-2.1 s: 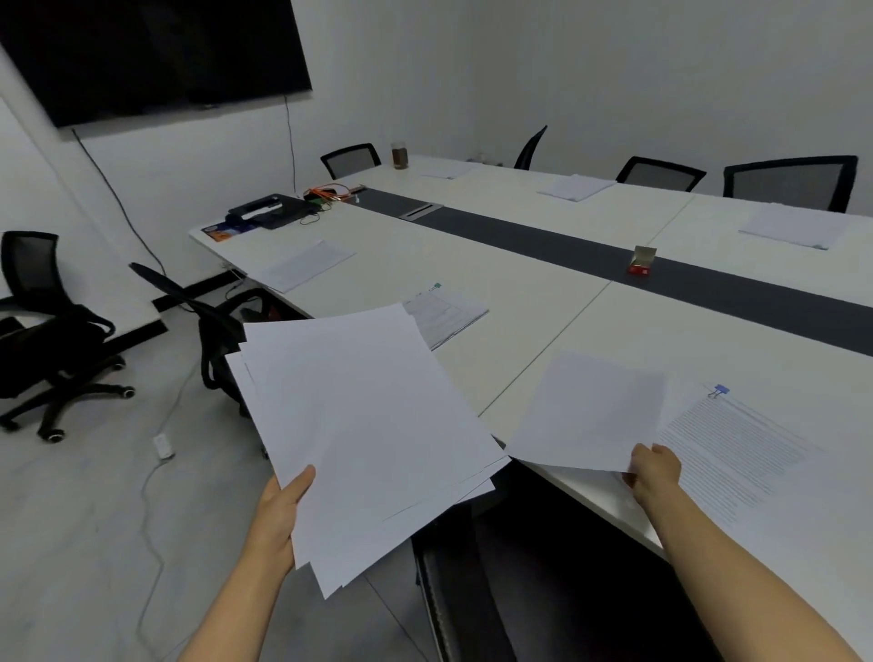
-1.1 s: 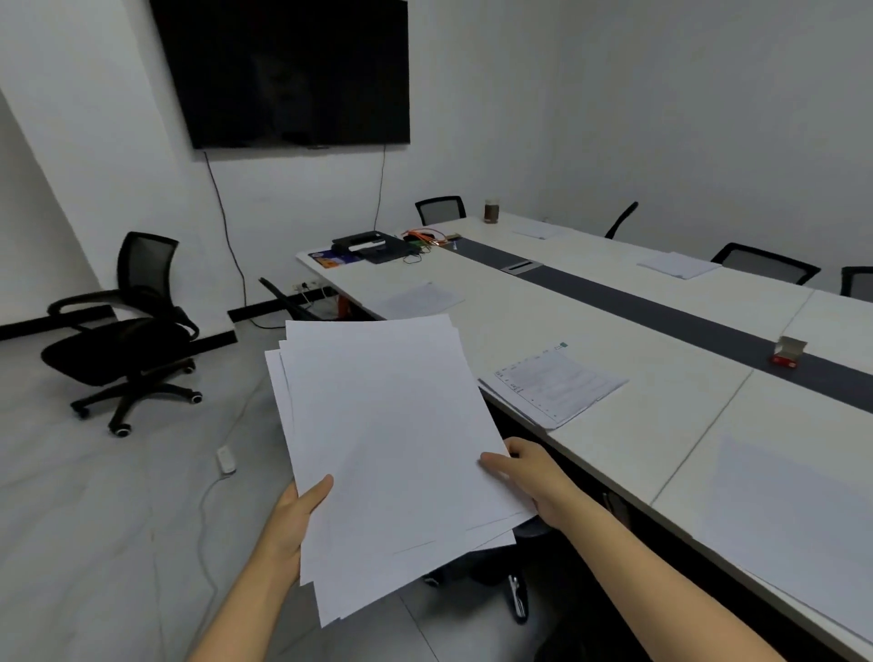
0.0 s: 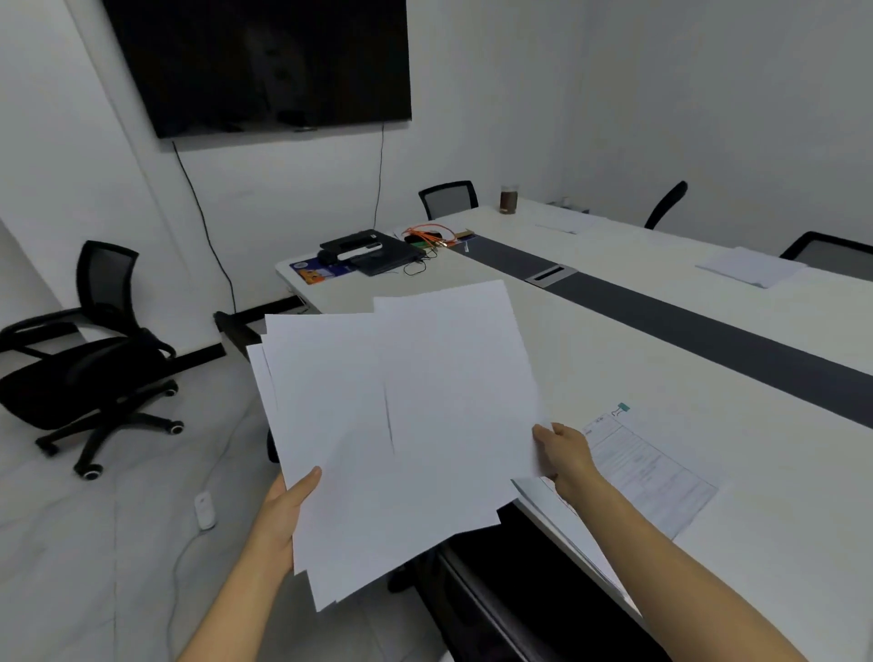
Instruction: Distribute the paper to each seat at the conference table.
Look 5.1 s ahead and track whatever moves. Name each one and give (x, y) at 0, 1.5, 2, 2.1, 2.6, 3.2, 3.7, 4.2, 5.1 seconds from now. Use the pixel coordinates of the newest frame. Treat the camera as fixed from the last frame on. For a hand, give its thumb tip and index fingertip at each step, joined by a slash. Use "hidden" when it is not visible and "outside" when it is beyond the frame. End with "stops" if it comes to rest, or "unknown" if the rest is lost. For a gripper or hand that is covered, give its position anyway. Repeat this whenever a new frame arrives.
stack of white paper: (362, 457) (191, 381) (204, 368) (210, 359) (236, 306) (250, 306) (235, 308) (163, 301) (164, 263)
white paper sheet: (461, 382) (560, 424) (560, 424) (560, 424) hidden hidden hidden hidden hidden
white paper sheet: hidden hidden hidden hidden (237, 263) (355, 270) (353, 292) (310, 282) hidden
left hand: (323, 465)/(325, 449) (145, 407)/(154, 396) (155, 388)/(165, 380) (162, 373)/(171, 366) (204, 314)/(206, 306) (217, 312)/(218, 309) (204, 314)/(207, 316) (126, 314)/(131, 309) (135, 268)/(135, 260)
right hand: (537, 431)/(528, 439) (263, 372)/(271, 373) (274, 351)/(275, 358) (277, 338)/(279, 345) (306, 294)/(309, 295) (391, 319)/(387, 324) (367, 313)/(386, 314) (205, 287)/(206, 293) (199, 260)/(202, 259)

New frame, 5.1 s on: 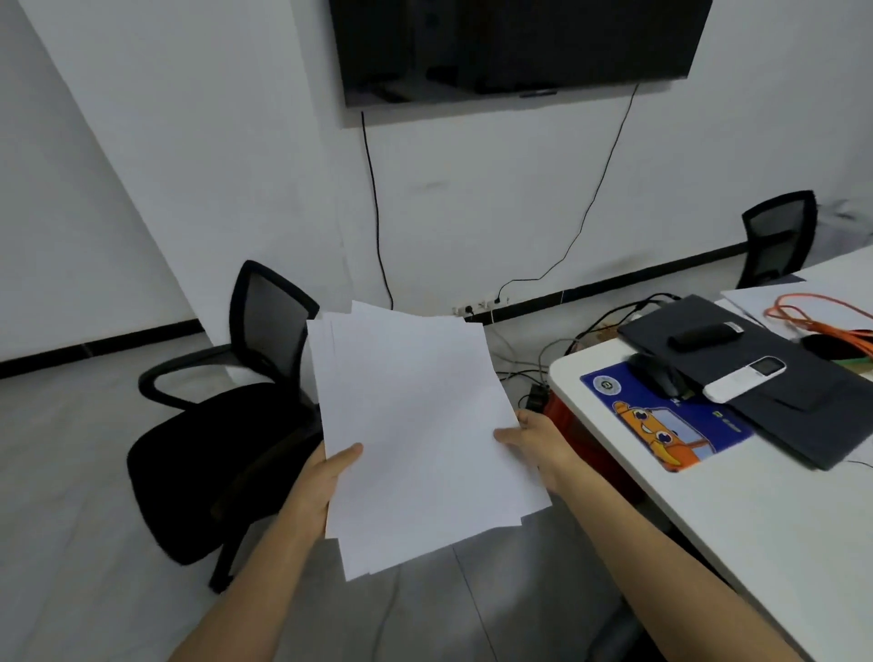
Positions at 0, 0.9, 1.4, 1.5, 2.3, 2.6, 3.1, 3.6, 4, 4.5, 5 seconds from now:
stack of white paper: (420, 434) (450, 262) (504, 226) (516, 217) (572, 170) (602, 175) (702, 155) (764, 141) (810, 140) outside outside
left hand: (363, 446)/(365, 426) (416, 266)/(420, 262) (475, 226)/(480, 223) (488, 215)/(492, 213) (546, 168)/(551, 168) (579, 170)/(583, 174) (677, 150)/(682, 151) (741, 138)/(748, 139) (786, 141)/(794, 141) outside outside
right hand: (493, 434)/(491, 422) (489, 268)/(488, 266) (536, 235)/(538, 233) (547, 227)/(549, 226) (594, 178)/(595, 175) (624, 181)/(625, 179) (725, 161)/(727, 160) (787, 147)/(788, 145) (829, 146)/(829, 143) outside outside

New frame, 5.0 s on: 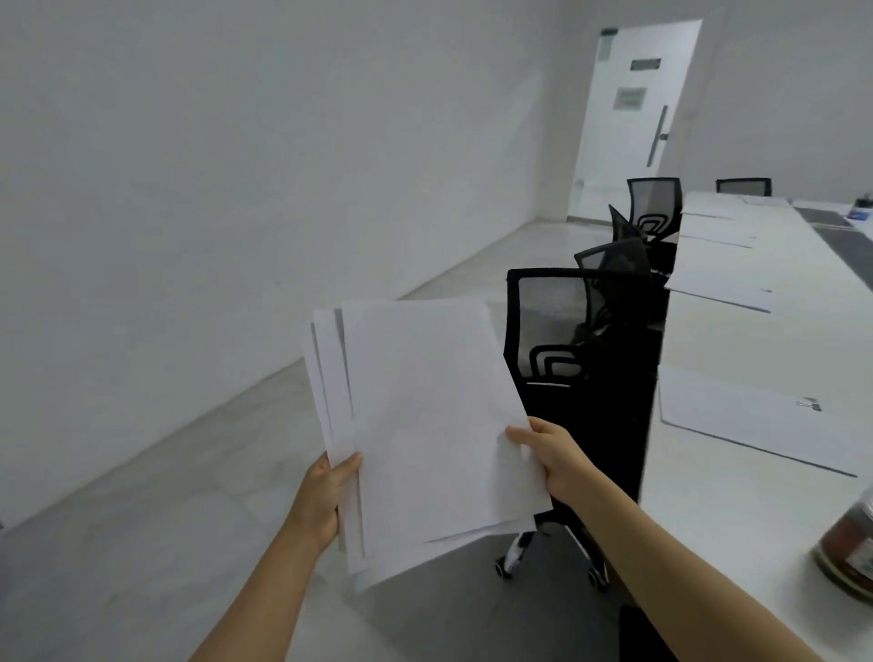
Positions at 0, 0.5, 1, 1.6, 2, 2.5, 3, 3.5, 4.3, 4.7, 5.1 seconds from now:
stack of white paper: (426, 430) (417, 363) (478, 304) (551, 288) (564, 289) (575, 279) (570, 281) (541, 269) (460, 244) (470, 228) (507, 214)
white paper sheet: hidden hidden (509, 349) (591, 353) (684, 376) (756, 422) (750, 354) stops
left hand: (361, 452)/(369, 439) (366, 372)/(374, 365) (439, 309)/(445, 307) (518, 286)/(525, 285) (542, 286)/(549, 289) (549, 280)/(554, 276) (544, 279)/(550, 276) (514, 271)/(520, 267) (440, 249)/(444, 248) (450, 233)/(454, 232) (487, 215)/(491, 214)
right hand: (503, 431)/(499, 430) (470, 378)/(468, 381) (529, 328)/(528, 331) (586, 314)/(585, 317) (635, 325)/(630, 326) (685, 358)/(697, 356) (667, 337)/(686, 346) (574, 278)/(572, 282) (483, 247)/(484, 248) (493, 234)/(493, 232) (531, 222)/(528, 221)

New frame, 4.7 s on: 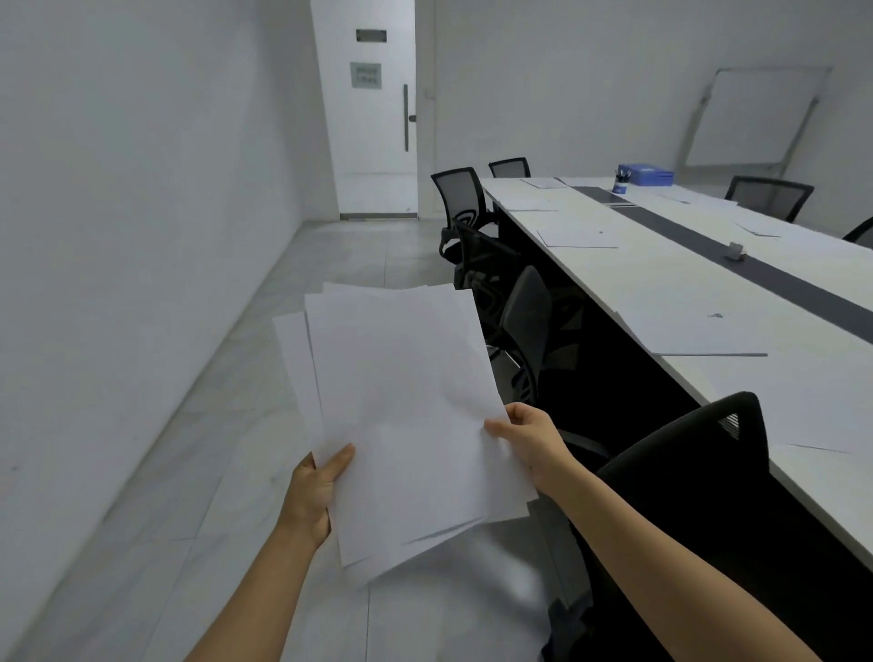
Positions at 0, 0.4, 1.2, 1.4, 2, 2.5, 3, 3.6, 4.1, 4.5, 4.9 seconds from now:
stack of white paper: (406, 420) (433, 324) (479, 265) (490, 269) (522, 245) (541, 251) (532, 246) (485, 217) (458, 204) (473, 200) (494, 196)
white paper sheet: hidden hidden (495, 276) (506, 281) (616, 273) (633, 297) (632, 296) (632, 296) (632, 296) hidden hidden
left hand: (351, 446)/(356, 435) (384, 334)/(392, 329) (448, 269)/(457, 268) (459, 268)/(465, 271) (496, 241)/(502, 240) (519, 244)/(523, 243) (509, 240)/(515, 239) (463, 217)/(468, 220) (436, 208)/(441, 205) (452, 200)/(457, 199) (475, 199)/(479, 197)
right hand: (485, 426)/(494, 428) (496, 335)/(493, 336) (523, 278)/(521, 281) (536, 278)/(532, 280) (623, 283)/(616, 286) (640, 294)/(654, 300) (602, 264)/(616, 265) (510, 216)/(515, 217) (485, 208)/(486, 207) (501, 204)/(500, 205) (523, 198)/(520, 199)

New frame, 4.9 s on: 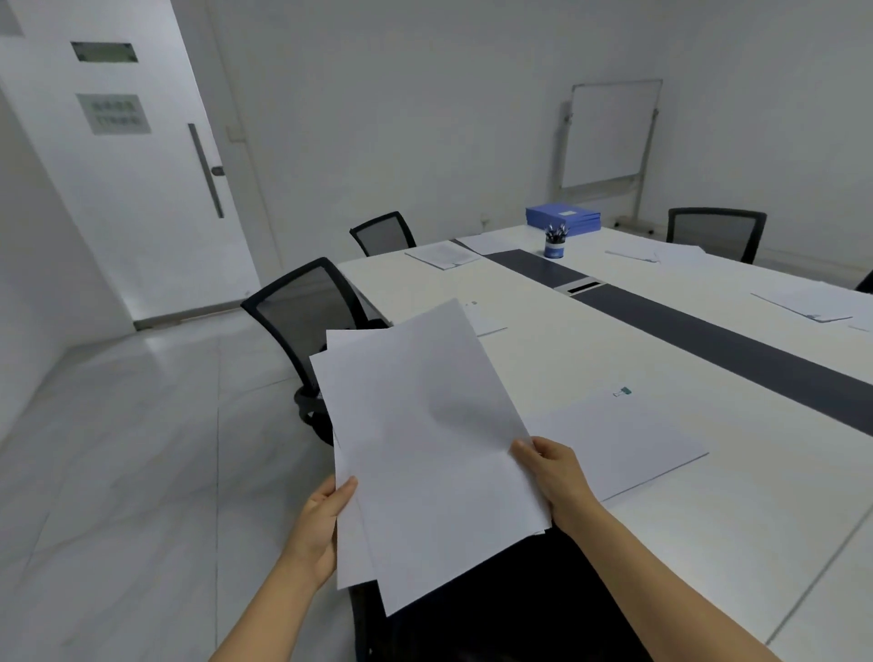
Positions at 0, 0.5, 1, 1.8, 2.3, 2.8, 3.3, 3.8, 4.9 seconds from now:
stack of white paper: (420, 457) (405, 417) (367, 433) (305, 399) (273, 387) (296, 345) (401, 312) (433, 326) (424, 300)
white paper sheet: (439, 453) (559, 388) (560, 420) (533, 425) (533, 425) (533, 425) hidden hidden hidden
left hand: (358, 480)/(372, 468) (357, 433)/(367, 425) (318, 455)/(326, 446) (226, 419)/(234, 413) (177, 403)/(184, 394) (222, 340)/(231, 336) (286, 300)/(293, 297) (281, 283)/(288, 281) (218, 269)/(225, 269)
right hand: (510, 447)/(507, 459) (592, 441)/(584, 439) (581, 441)/(579, 436) (393, 383)/(405, 376) (276, 375)/(280, 381) (308, 334)/(301, 330) (389, 316)/(385, 310) (414, 314)/(414, 310) (313, 265)/(329, 264)

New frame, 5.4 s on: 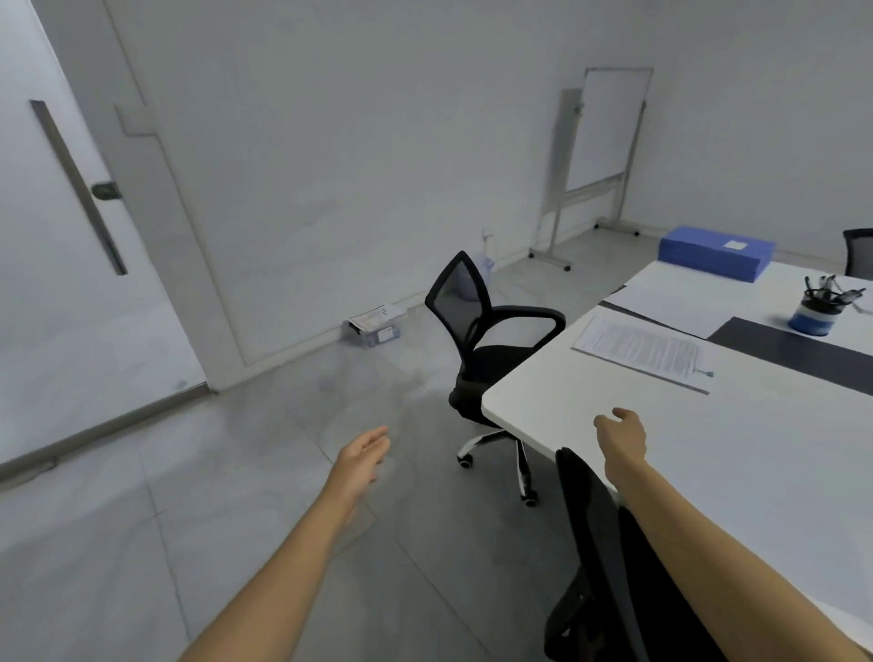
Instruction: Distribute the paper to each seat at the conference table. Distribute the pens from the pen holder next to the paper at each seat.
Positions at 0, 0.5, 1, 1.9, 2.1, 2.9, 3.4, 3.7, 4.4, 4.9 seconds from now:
black and blue pen holder with pens: (817, 313) (817, 313) (817, 313) (817, 313) (817, 313) (817, 313) (816, 314) (780, 320) (603, 268) (575, 322)
left hand: (387, 439)/(389, 428) (471, 358)/(475, 352) (489, 282)/(496, 281) (583, 263)/(590, 266) (593, 255)/(602, 258) (650, 291)/(659, 293) (656, 298)/(663, 304) (656, 290)/(667, 291) (587, 251)/(616, 250) (560, 312)/(587, 301)
right hand: (603, 423)/(617, 412) (625, 379)/(638, 374) (606, 322)/(622, 322) (661, 289)/(679, 293) (667, 282)/(684, 285) (767, 296)/(786, 294) (799, 304)/(804, 306) (783, 308)/(784, 313) (604, 257)/(607, 259) (591, 308)/(599, 307)

